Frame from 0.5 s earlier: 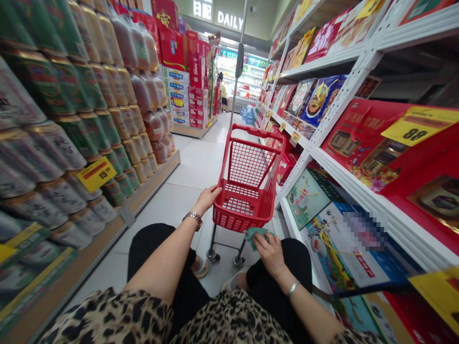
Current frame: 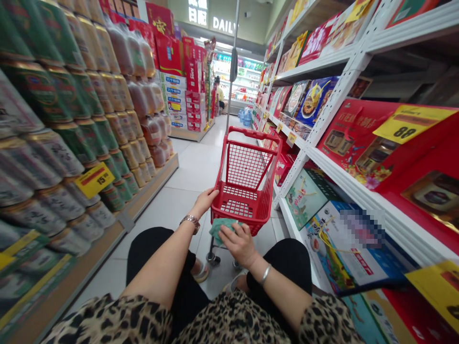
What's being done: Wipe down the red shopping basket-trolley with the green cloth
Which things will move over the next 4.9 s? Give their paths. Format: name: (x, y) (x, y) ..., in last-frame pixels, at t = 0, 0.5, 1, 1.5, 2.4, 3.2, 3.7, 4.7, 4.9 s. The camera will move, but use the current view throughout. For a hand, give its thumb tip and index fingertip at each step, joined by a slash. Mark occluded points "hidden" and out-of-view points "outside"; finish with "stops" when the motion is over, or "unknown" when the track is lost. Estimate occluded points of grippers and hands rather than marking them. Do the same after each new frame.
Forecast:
red shopping basket-trolley: (243, 193) (238, 194) (236, 194) (234, 194) (231, 188) (230, 184) (232, 185) (236, 184) (236, 184)
green cloth: (221, 229) (243, 238) (258, 227) (248, 218) (250, 190) (233, 195) (261, 174) (220, 218) (236, 212)
left hand: (219, 190)/(221, 190) (214, 190)/(215, 191) (214, 190)/(216, 190) (206, 189)/(207, 190) (201, 184)/(193, 178) (212, 200)/(211, 194) stops
right hand: (223, 237)/(216, 235) (245, 244)/(239, 242) (268, 237)/(254, 230) (257, 223)/(247, 213) (254, 194)/(246, 192) (240, 199)/(231, 196) (266, 175)/(259, 174) (224, 227)/(218, 228) (237, 217)/(234, 221)

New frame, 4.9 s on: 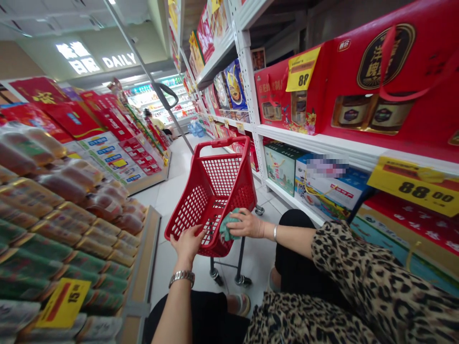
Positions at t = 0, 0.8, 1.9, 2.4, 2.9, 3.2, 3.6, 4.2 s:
red shopping basket-trolley: (215, 202) (215, 204) (214, 198) (215, 195) (216, 192) (217, 190) (218, 194) (213, 201)
green cloth: (229, 226) hidden (217, 224) (207, 248) (218, 224) (218, 218) (215, 229) (225, 189)

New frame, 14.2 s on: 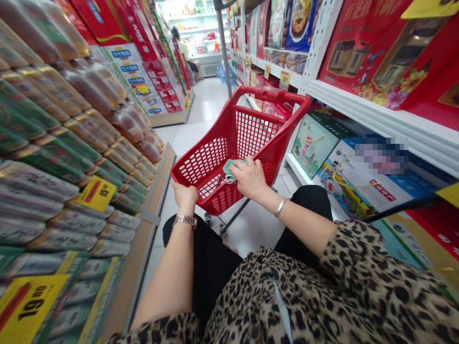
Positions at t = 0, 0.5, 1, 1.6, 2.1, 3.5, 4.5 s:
green cloth: (230, 170) (245, 159) (263, 142) (252, 153) (210, 190) (271, 131) (220, 198)
right hand: (238, 174)/(230, 172) (253, 159)/(245, 158) (271, 144)/(261, 139) (260, 157)/(250, 154) (218, 195)/(207, 190) (281, 134)/(269, 131) (223, 204)/(215, 207)

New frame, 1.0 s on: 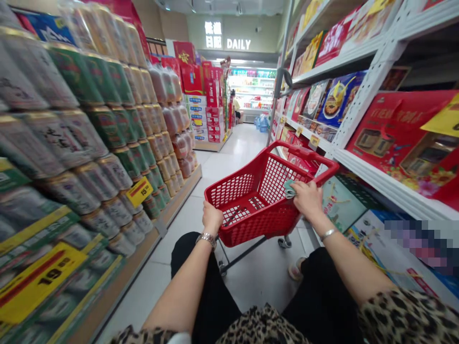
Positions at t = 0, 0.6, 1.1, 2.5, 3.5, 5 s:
green cloth: (290, 189) (278, 196) (234, 219) (299, 182) (238, 229) (244, 234)
right hand: (298, 193)/(289, 186) (286, 202)/(276, 196) (239, 225)/(230, 218) (308, 187)/(297, 181) (239, 237)/(232, 237) (249, 236)/(242, 235)

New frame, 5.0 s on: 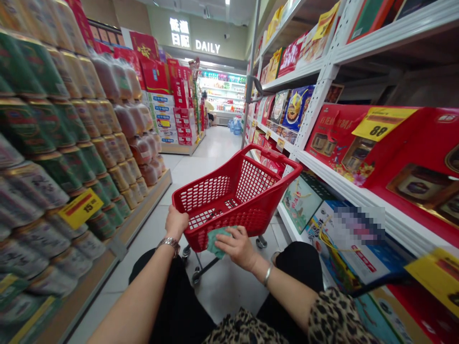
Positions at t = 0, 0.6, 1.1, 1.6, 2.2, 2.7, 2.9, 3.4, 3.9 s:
green cloth: (217, 242) (251, 228) (227, 246) (222, 250) (268, 219) (225, 226) (246, 217) (274, 187) (232, 207)
left hand: (185, 215)/(177, 207) (186, 215)/(177, 207) (186, 216)/(178, 208) (187, 216)/(179, 208) (185, 214)/(178, 207) (187, 210)/(181, 201) (187, 208)/(183, 199) (185, 204)/(181, 196) (190, 209)/(189, 206)
right hand: (222, 243)/(215, 244) (252, 231)/(248, 232) (229, 248)/(225, 249) (224, 253)/(220, 254) (274, 221)/(264, 219) (227, 229)/(221, 229) (249, 219)/(243, 218) (283, 192)/(273, 184) (239, 209)/(231, 206)

